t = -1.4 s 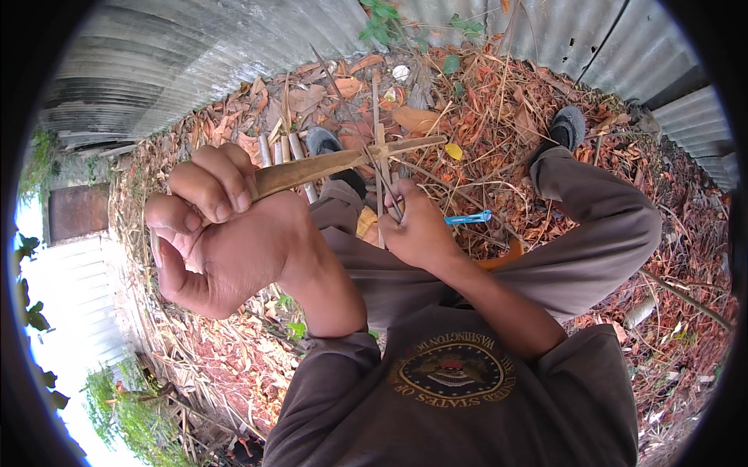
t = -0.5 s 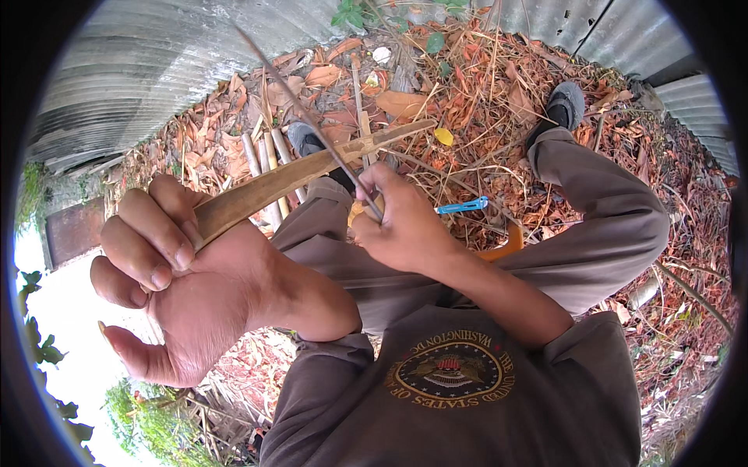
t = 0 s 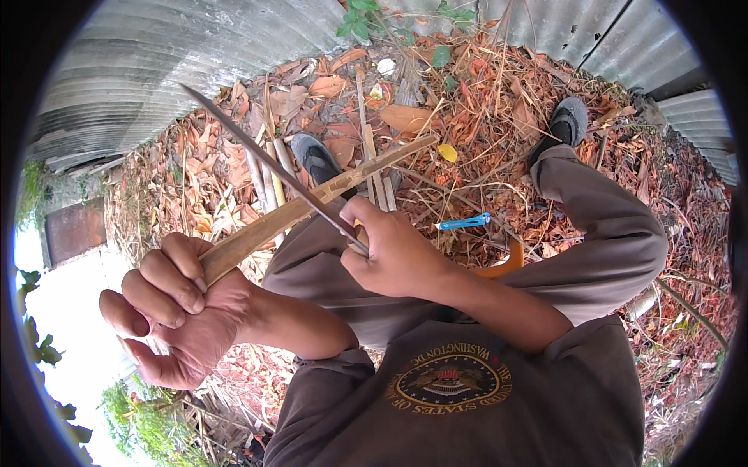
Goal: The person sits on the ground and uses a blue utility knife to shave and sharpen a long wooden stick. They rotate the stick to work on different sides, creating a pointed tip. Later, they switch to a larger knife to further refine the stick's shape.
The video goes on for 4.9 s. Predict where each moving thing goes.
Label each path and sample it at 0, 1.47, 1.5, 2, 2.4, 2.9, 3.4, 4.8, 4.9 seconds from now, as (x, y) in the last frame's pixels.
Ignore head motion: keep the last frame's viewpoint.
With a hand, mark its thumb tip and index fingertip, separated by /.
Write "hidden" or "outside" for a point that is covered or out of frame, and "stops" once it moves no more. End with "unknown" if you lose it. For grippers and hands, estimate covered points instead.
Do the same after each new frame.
long flat bamboo strip: (318, 195) (304, 175) (303, 178) (301, 194) (282, 184) (294, 182) (289, 200) (189, 223) (190, 226)
large dark-bladed machete: (286, 177) (287, 197) (285, 198) (288, 190) (417, 151) (444, 170) (388, 156) (385, 230) (393, 250)
left hand: (133, 354)/(147, 335) (112, 275)/(135, 269) (112, 277)/(136, 272) (125, 281)/(149, 280) (121, 256)/(137, 249) (99, 249)/(136, 264) (111, 284)/(146, 281) (179, 349)/(191, 340) (181, 349)/(193, 339)
right hand: (354, 244)/(356, 223) (367, 233)/(370, 218) (366, 231)/(369, 218) (362, 220)/(365, 203) (432, 200)/(443, 189) (450, 202)/(461, 196) (420, 216)/(427, 196) (426, 257)/(413, 228) (432, 264)/(418, 243)

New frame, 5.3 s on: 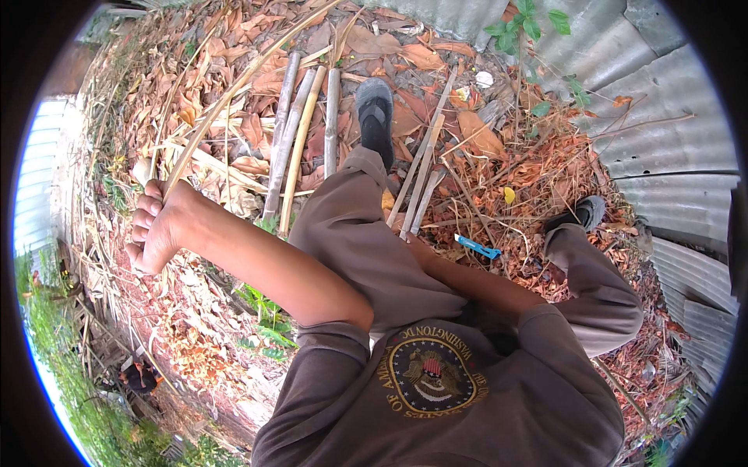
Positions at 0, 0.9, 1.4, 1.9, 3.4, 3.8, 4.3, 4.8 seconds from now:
long flat bamboo strip: (242, 82) (259, 70) (418, 5) (656, 207) (618, 150) (618, 150) (621, 171) (616, 182)
blue utility knife: (477, 246) (473, 224) (621, 211) (688, 238) (655, 171) (633, 190) (642, 186) (639, 185)
left hand: (127, 245)/(150, 237) (139, 211)/(158, 203) (98, 299)/(133, 293) (313, 230)/(339, 233) (621, 187)/(625, 155) (607, 195)/(620, 155) (601, 212)/(619, 181) (598, 215)/(619, 194)
right hand: (400, 256)/(393, 246) (476, 230)/(478, 229) (621, 184)/(604, 176) (694, 204)/(684, 208) (635, 167)/(642, 152) (611, 195)/(626, 193) (619, 187)/(628, 195) (617, 184)/(635, 186)

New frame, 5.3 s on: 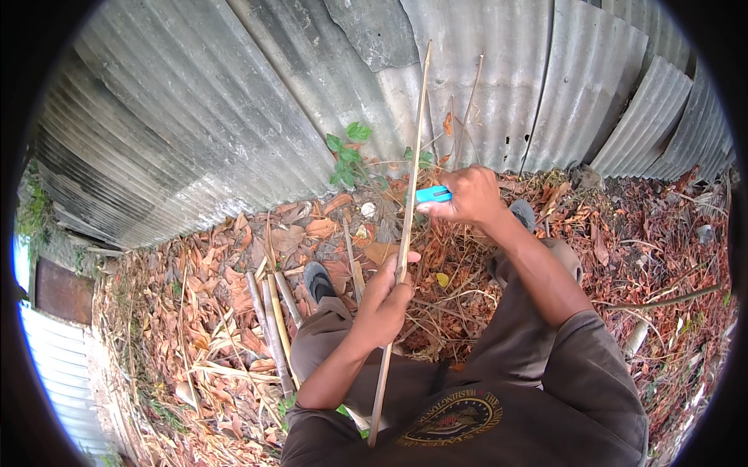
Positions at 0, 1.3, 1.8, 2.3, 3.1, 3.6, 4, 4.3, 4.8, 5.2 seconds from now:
long flat bamboo strip: (406, 239) (394, 304) (412, 277) (407, 282) (425, 285) (435, 301) (455, 221) (428, 229) (412, 237) (393, 256)
blue utility knife: (432, 195) (530, 153) (435, 276) (427, 281) (455, 172) (473, 161) (491, 151) (460, 172) (427, 198) (413, 229)
left hand: (406, 292)/(417, 261) (398, 372)/(411, 334) (423, 316)/(425, 283) (420, 320)/(424, 288) (428, 349)/(438, 318) (433, 367)/(447, 334) (435, 296)/(457, 274) (424, 231)/(449, 247) (398, 236)/(427, 253) (398, 258)/(413, 272)
right hand: (421, 203)/(453, 187) (522, 162)/(543, 169) (430, 302)/(458, 268) (422, 296)/(450, 266) (440, 183)/(469, 176) (531, 127)/(532, 156) (466, 140)/(462, 155) (438, 164)/(431, 182) (413, 208)/(429, 205) (403, 245)/(435, 227)

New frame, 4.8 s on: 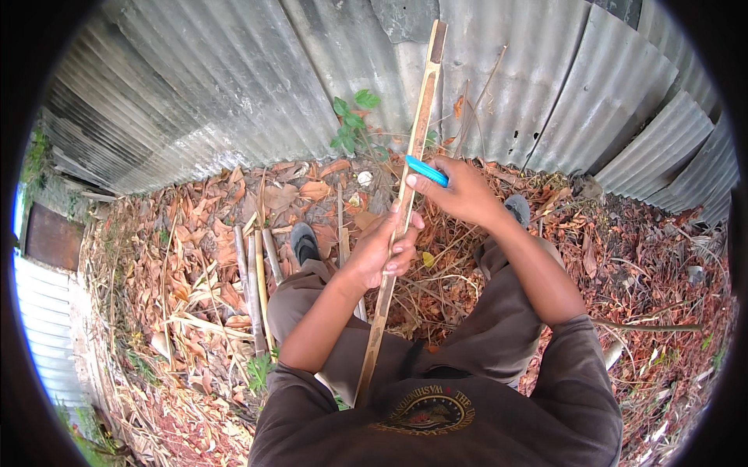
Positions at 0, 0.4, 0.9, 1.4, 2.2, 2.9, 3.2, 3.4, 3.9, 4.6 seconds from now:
long flat bamboo strip: (404, 208) (383, 224) (373, 240) (392, 248) (384, 246) (400, 242) (396, 236) (396, 237) (405, 242) (424, 249)
blue utility knife: (427, 172) (407, 201) (398, 207) (434, 150) (405, 210) (451, 171) (417, 216) (421, 213) (442, 161) (492, 120)
left hand: (391, 204)/(418, 227) (387, 227)/(400, 244) (376, 243)/(390, 257) (393, 259)/(405, 273) (395, 264)/(398, 267) (396, 256)/(414, 268) (397, 243)/(412, 252) (402, 249)/(409, 248) (414, 270)/(416, 260) (419, 284)/(427, 278)
right hand: (411, 179)/(427, 179) (394, 214)/(430, 202) (385, 222)/(422, 208) (414, 165)/(451, 169) (395, 225)/(430, 211) (435, 178)/(467, 177) (404, 232)/(442, 217) (407, 229)/(446, 214) (421, 174)/(454, 173) (471, 120)/(499, 140)

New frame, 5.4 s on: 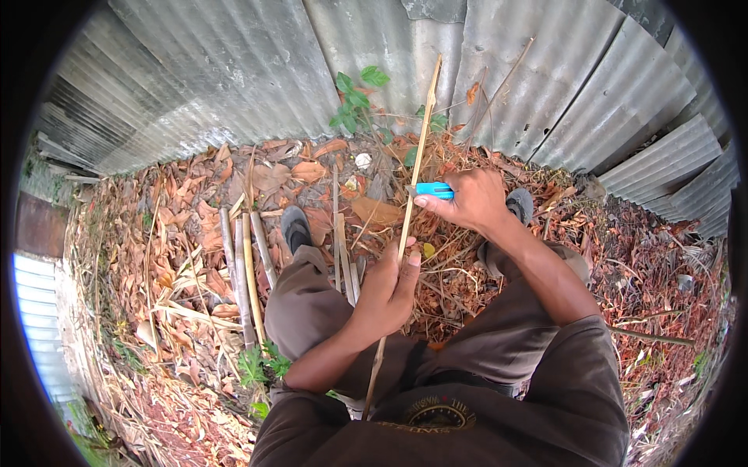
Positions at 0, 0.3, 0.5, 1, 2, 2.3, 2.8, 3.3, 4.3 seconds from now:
long flat bamboo strip: (404, 236) (403, 235) (409, 229) (431, 238) (408, 212) (407, 220) (391, 233) (398, 231) (428, 235)
blue utility knife: (434, 190) (431, 192) (441, 165) (486, 123) (442, 186) (439, 199) (421, 207) (428, 198) (475, 120)
left hand: (416, 260)/(411, 246) (417, 262)/(409, 244) (424, 263)/(415, 241) (438, 276)/(436, 254) (402, 212)/(420, 243) (402, 222)/(416, 254) (381, 234)/(391, 272) (388, 244)/(395, 281) (416, 250)/(420, 288)
right hand: (418, 208)/(452, 198) (417, 208)/(452, 190) (428, 175)/(462, 166) (473, 125)/(502, 131) (428, 203)/(462, 193) (426, 217)/(460, 199) (407, 223)/(444, 202) (412, 216)/(445, 195) (460, 126)/(485, 126)

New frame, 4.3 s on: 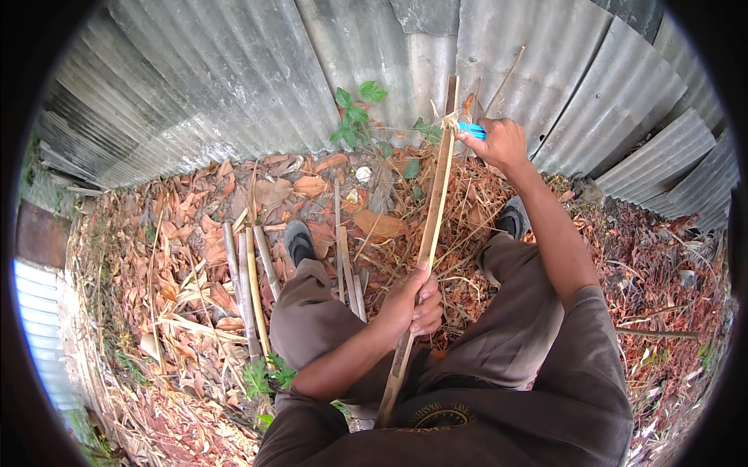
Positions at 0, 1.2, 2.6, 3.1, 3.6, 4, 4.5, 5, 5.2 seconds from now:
long flat bamboo strip: (429, 243) (418, 245) (477, 265) (437, 254) (427, 248) (415, 256) (464, 273) (421, 259) (414, 260)
blue utility knife: (471, 131) (453, 157) (531, 104) (472, 214) (452, 212) (439, 218) (525, 117) (450, 232) (441, 237)
left hand: (418, 258)/(423, 294) (418, 262)/(421, 293) (455, 316)/(449, 348) (432, 269)/(435, 303) (418, 262)/(424, 297) (413, 271)/(419, 304) (455, 309)/(451, 340) (407, 273)/(423, 305) (399, 276)/(419, 306)
right hand: (456, 138)/(481, 136) (438, 174)/(469, 169) (513, 101)/(526, 122) (464, 230)/(495, 218) (441, 233)/(467, 205) (430, 231)/(454, 210) (509, 105)/(521, 132) (449, 246)/(474, 230) (434, 259)/(464, 236)

